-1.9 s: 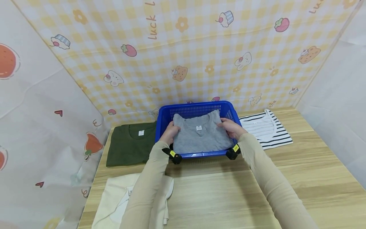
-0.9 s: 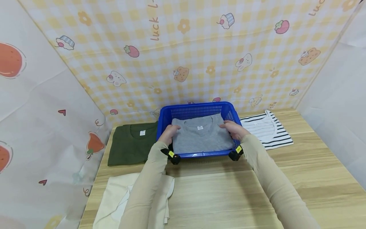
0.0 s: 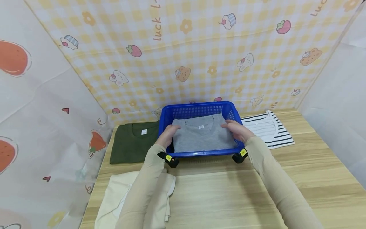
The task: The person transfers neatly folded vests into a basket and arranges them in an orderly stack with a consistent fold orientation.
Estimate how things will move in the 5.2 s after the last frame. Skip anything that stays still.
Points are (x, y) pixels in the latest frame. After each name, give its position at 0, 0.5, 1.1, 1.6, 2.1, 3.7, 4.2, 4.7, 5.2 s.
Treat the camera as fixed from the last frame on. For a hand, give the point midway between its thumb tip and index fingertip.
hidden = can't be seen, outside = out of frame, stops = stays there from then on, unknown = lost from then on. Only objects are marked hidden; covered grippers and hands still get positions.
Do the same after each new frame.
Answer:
folded cream vest: (127, 200) (127, 200) (127, 200) (127, 200) (127, 200) (138, 200) (138, 201) stops
left hand: (173, 126) (168, 126) (147, 145) (127, 165) (111, 179) unknown
right hand: (223, 123) (220, 126) (204, 153) (190, 175) (186, 185) (165, 190) (160, 192) stops

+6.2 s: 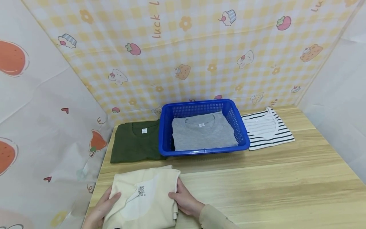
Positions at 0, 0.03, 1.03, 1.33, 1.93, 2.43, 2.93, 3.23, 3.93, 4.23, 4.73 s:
folded cream vest: (143, 198) (144, 198) (152, 189) (158, 182) (173, 166) (181, 155) (190, 146) (195, 141) (201, 132) (201, 130) (202, 128)
left hand: (116, 190) (116, 190) (119, 177) (124, 170) (139, 158) (147, 147) (157, 138) (162, 132) (170, 123) (173, 119) (175, 117)
right hand: (167, 186) (167, 186) (181, 173) (187, 165) (200, 152) (209, 140) (218, 132) (222, 128) (225, 121) (225, 120) (225, 117)

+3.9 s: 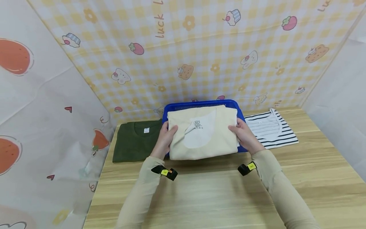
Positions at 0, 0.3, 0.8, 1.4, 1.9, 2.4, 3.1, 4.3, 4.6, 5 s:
left hand: (172, 123) (175, 119) (177, 117) (180, 118) (181, 120) (182, 120) (182, 121) (181, 122) (182, 121) (186, 118)

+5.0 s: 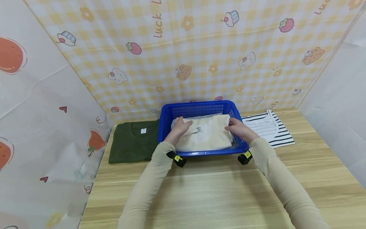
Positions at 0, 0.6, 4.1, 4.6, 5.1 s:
black-and-white striped vest: (268, 130) (268, 130) (266, 136) (268, 140) (270, 144)
left hand: (184, 119) (205, 115) unknown
right hand: (226, 122) (237, 120) (281, 131) (280, 136) (282, 137)

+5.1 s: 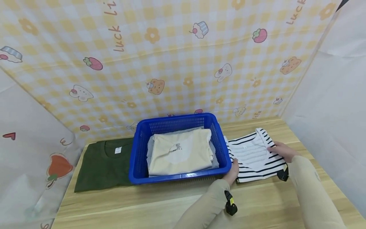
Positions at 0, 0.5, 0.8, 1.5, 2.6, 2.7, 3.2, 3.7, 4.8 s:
black-and-white striped vest: (254, 156) (257, 157) (260, 157) (269, 151) (240, 139) (236, 138) (218, 138) (201, 140) (179, 145)
right hand: (266, 148) (270, 145) (274, 145) (280, 139) (258, 127) (255, 126) (237, 127) (221, 128) (199, 134)

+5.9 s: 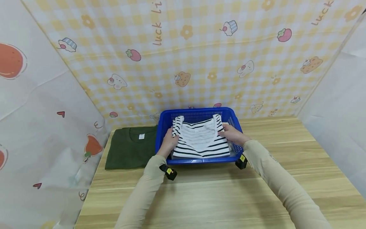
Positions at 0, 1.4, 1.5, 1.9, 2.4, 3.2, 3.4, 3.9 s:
left hand: (173, 131) (173, 134) (173, 134) (171, 135) (155, 130) (118, 138) (113, 141) unknown
right hand: (215, 130) (218, 133) (219, 133) (220, 131) (207, 129) (150, 150) (144, 154) (134, 160)

